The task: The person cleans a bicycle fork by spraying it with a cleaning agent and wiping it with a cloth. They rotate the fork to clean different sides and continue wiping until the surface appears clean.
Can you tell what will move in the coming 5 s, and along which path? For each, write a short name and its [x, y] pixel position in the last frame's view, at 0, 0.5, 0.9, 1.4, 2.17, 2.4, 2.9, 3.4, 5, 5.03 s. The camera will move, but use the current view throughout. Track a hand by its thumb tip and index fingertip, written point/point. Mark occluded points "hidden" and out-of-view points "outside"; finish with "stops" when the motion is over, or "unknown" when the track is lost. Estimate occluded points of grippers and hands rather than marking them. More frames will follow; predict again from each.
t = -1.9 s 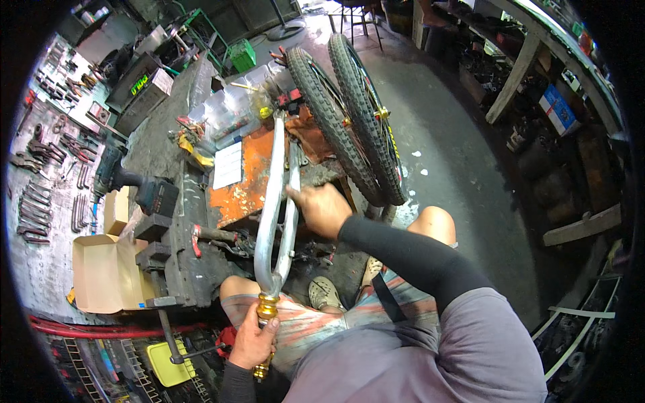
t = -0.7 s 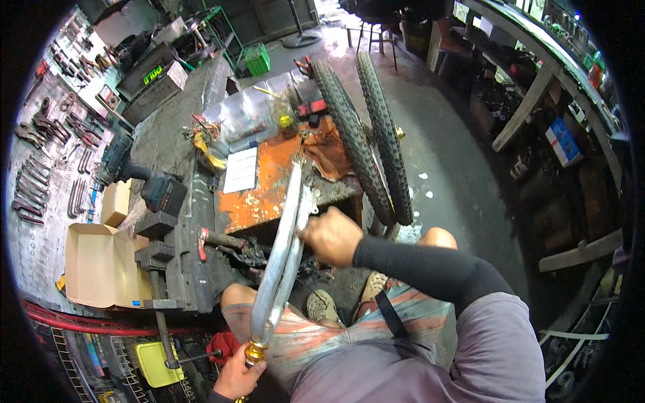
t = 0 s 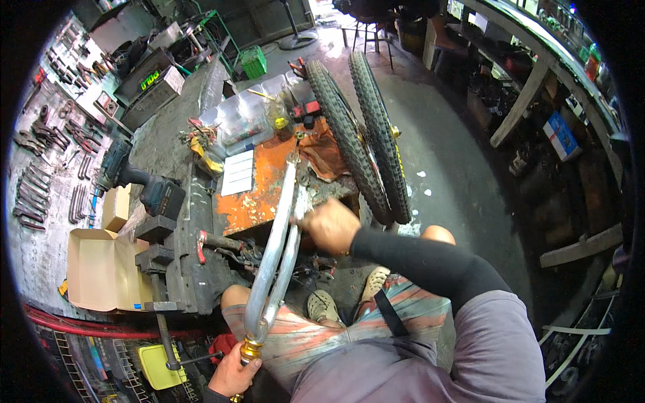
silver bicycle fork with gold stem: [262, 285] [263, 285] [261, 285] [265, 283] [259, 284] [260, 280] [276, 276] [279, 279] [272, 280] [271, 279]
small dark abrasive cloth: [295, 221] [293, 232] [283, 266] [296, 243] [261, 239] [283, 163] [270, 254] [279, 255] [321, 265] [316, 265]
left hand: [261, 361]/[250, 347] [264, 361]/[255, 346] [264, 361]/[259, 347] [271, 356]/[263, 346] [269, 355]/[264, 350] [269, 352]/[264, 345] [275, 354]/[262, 340] [277, 351]/[268, 339] [288, 346]/[263, 323] [287, 345]/[263, 322]
right hand: [312, 228]/[296, 218] [305, 248]/[290, 229] [302, 277]/[281, 261] [313, 258]/[292, 240] [289, 240]/[263, 226] [297, 184]/[282, 167] [295, 266]/[266, 249] [305, 263]/[276, 252] [321, 275]/[311, 259] [323, 276]/[313, 259]

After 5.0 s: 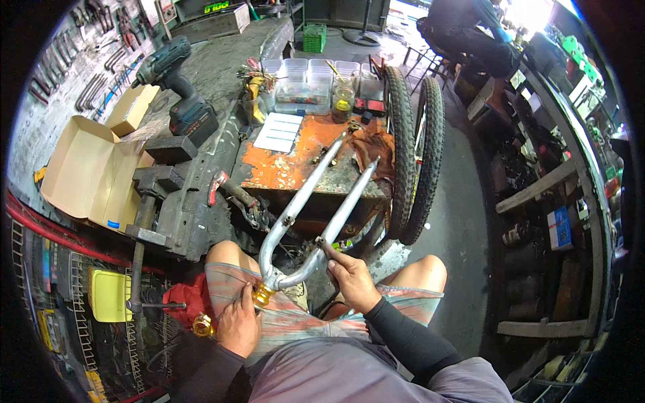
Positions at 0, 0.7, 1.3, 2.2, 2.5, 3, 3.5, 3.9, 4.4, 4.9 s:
silver bicycle fork with gold stem: [271, 243] [271, 238] [270, 244] [271, 245] [271, 241] [236, 214] [281, 145] [378, 101] [552, 96] [566, 115]
small dark abrasive cloth: [324, 246] [342, 225] [321, 246] [307, 275] [304, 286] [374, 228] [340, 237] [400, 260] [546, 319] [555, 319]
left hand: [261, 316]/[246, 284] [261, 310]/[247, 280] [264, 311]/[250, 282] [265, 310]/[252, 281] [264, 312]/[250, 284] [240, 303]/[220, 273] [250, 264]/[232, 227] [292, 214]/[300, 152] [538, 132]/[534, 93] [558, 131]/[557, 111]
right hand: [329, 258]/[323, 239] [349, 242]/[340, 222] [336, 266]/[317, 246] [326, 282]/[308, 262] [322, 293]/[300, 275] [369, 244]/[375, 218] [341, 250]/[344, 223] [388, 282]/[402, 249] [542, 324]/[548, 311] [554, 320]/[557, 312]

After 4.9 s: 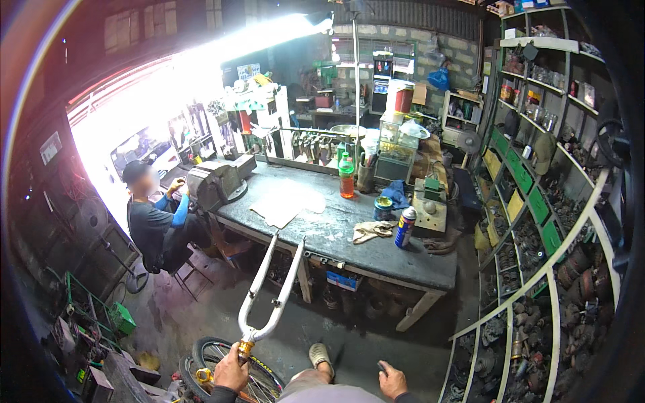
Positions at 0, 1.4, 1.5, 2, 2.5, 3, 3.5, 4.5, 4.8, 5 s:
silver bicycle fork with gold stem: [244, 317] [272, 217] [272, 219] [270, 212] stops
blue WD-40 spray can: [404, 229] [408, 227] [409, 228] [357, 189] [297, 184] [286, 183] [305, 194] [312, 191] [315, 182] [291, 183]
small dark abrasive cloth: [382, 368] hidden hidden hidden [292, 220] [292, 225] [235, 288] hidden hidden hidden
left hand: [248, 362]/[237, 343] [263, 240]/[261, 226] [263, 243]/[262, 228] [285, 230]/[280, 213] [303, 220]/[302, 213] [293, 225]/[300, 221] [241, 290]/[237, 286] [239, 314]/[235, 315] [238, 314]/[233, 314] [237, 320]/[233, 321]
right hand: [380, 372]/[381, 360] [420, 232]/[447, 220] [420, 233]/[444, 219] [371, 198]/[390, 186] [308, 184]/[313, 177] [296, 184]/[299, 175] [310, 197]/[320, 185] [316, 201]/[317, 185] [318, 191]/[319, 174] [301, 199]/[296, 185]

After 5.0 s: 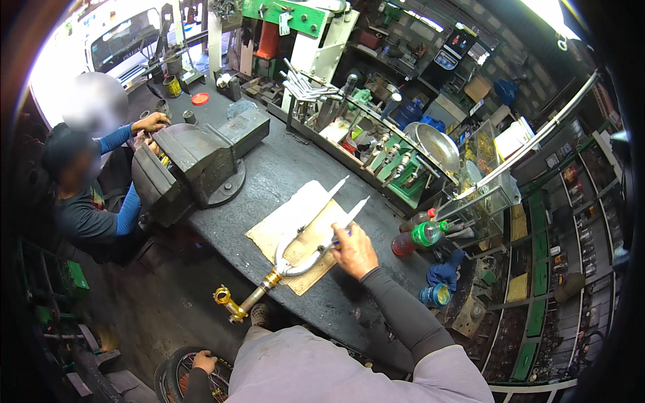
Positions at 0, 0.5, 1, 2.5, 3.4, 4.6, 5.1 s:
blue WD-40 spray can: [341, 242] [364, 217] [315, 250] [370, 226] [416, 268] [420, 275] [420, 275]
small dark abrasive cloth: hidden hidden hidden hidden [198, 337] [351, 302] [324, 299]
left hand: [216, 359]/[208, 352] [210, 361]/[203, 355] [207, 355]/[200, 348] [204, 362]/[197, 357] [203, 341]/[198, 333] [351, 303]/[353, 290] [314, 290]/[314, 284]
right hand: [338, 246]/[339, 223] [355, 209]/[365, 185] [312, 260]/[313, 233] [360, 226]/[375, 205] [399, 267]/[433, 258] [358, 301]/[353, 300] [332, 310]/[325, 311]

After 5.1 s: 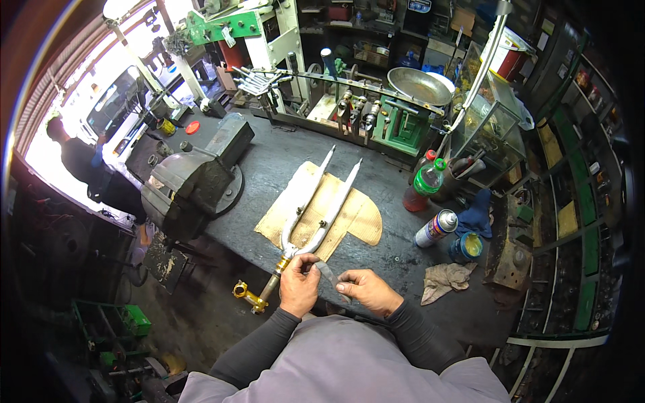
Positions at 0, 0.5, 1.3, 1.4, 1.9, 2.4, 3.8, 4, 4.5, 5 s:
small dark abrasive cloth: [329, 275] [337, 281] [322, 234] [322, 233] [327, 234] [332, 232] [322, 243] [324, 232] [326, 239] [307, 263]
left hand: [317, 267]/[317, 262] [333, 284]/[335, 277] [286, 284]/[271, 264] [286, 286]/[274, 267] [288, 288]/[279, 266] [293, 289]/[284, 268] [283, 290]/[274, 267] stops
right hand: [336, 285]/[333, 286] [338, 283]/[343, 289] [322, 243]/[317, 236] [320, 247]/[315, 239] [326, 250]/[321, 240] [333, 249]/[327, 237] [328, 252]/[317, 236] [327, 251]/[317, 236] [330, 248]/[320, 236] [322, 266]/[308, 255]

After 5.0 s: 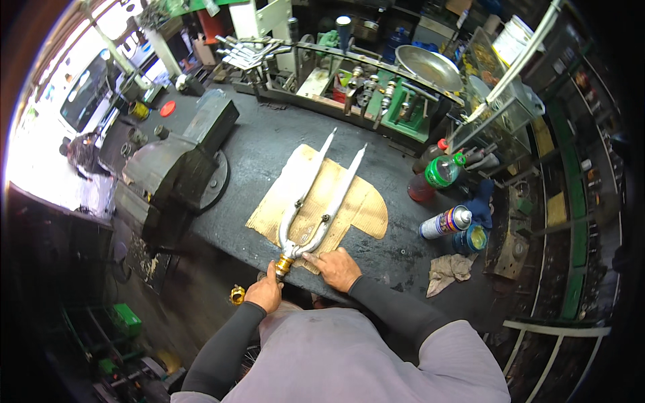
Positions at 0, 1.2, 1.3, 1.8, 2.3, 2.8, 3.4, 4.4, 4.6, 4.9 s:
silver bicycle fork with gold stem: [284, 230] [286, 230] [285, 230] [288, 231] [294, 228] [284, 233] [277, 238] stops
small dark abrasive cloth: [307, 258] [324, 229] [324, 228] [299, 254] [310, 227] [318, 224] [325, 229] [355, 189] [347, 198] [345, 199]
left hand: [282, 285]/[268, 260] [282, 287]/[272, 261] [282, 286]/[271, 260] [282, 278]/[272, 264] [286, 277]/[280, 274] [276, 282]/[266, 274] [273, 286]/[259, 272] [275, 291]/[261, 278] [272, 291]/[258, 276] [270, 291]/[256, 276]
right hand: [324, 261]/[308, 249] [328, 243]/[320, 230] [330, 239]/[322, 227] [318, 254]/[297, 245] [324, 229]/[306, 216] [333, 227]/[317, 217] [342, 231]/[330, 221] [363, 199]/[351, 188] stops

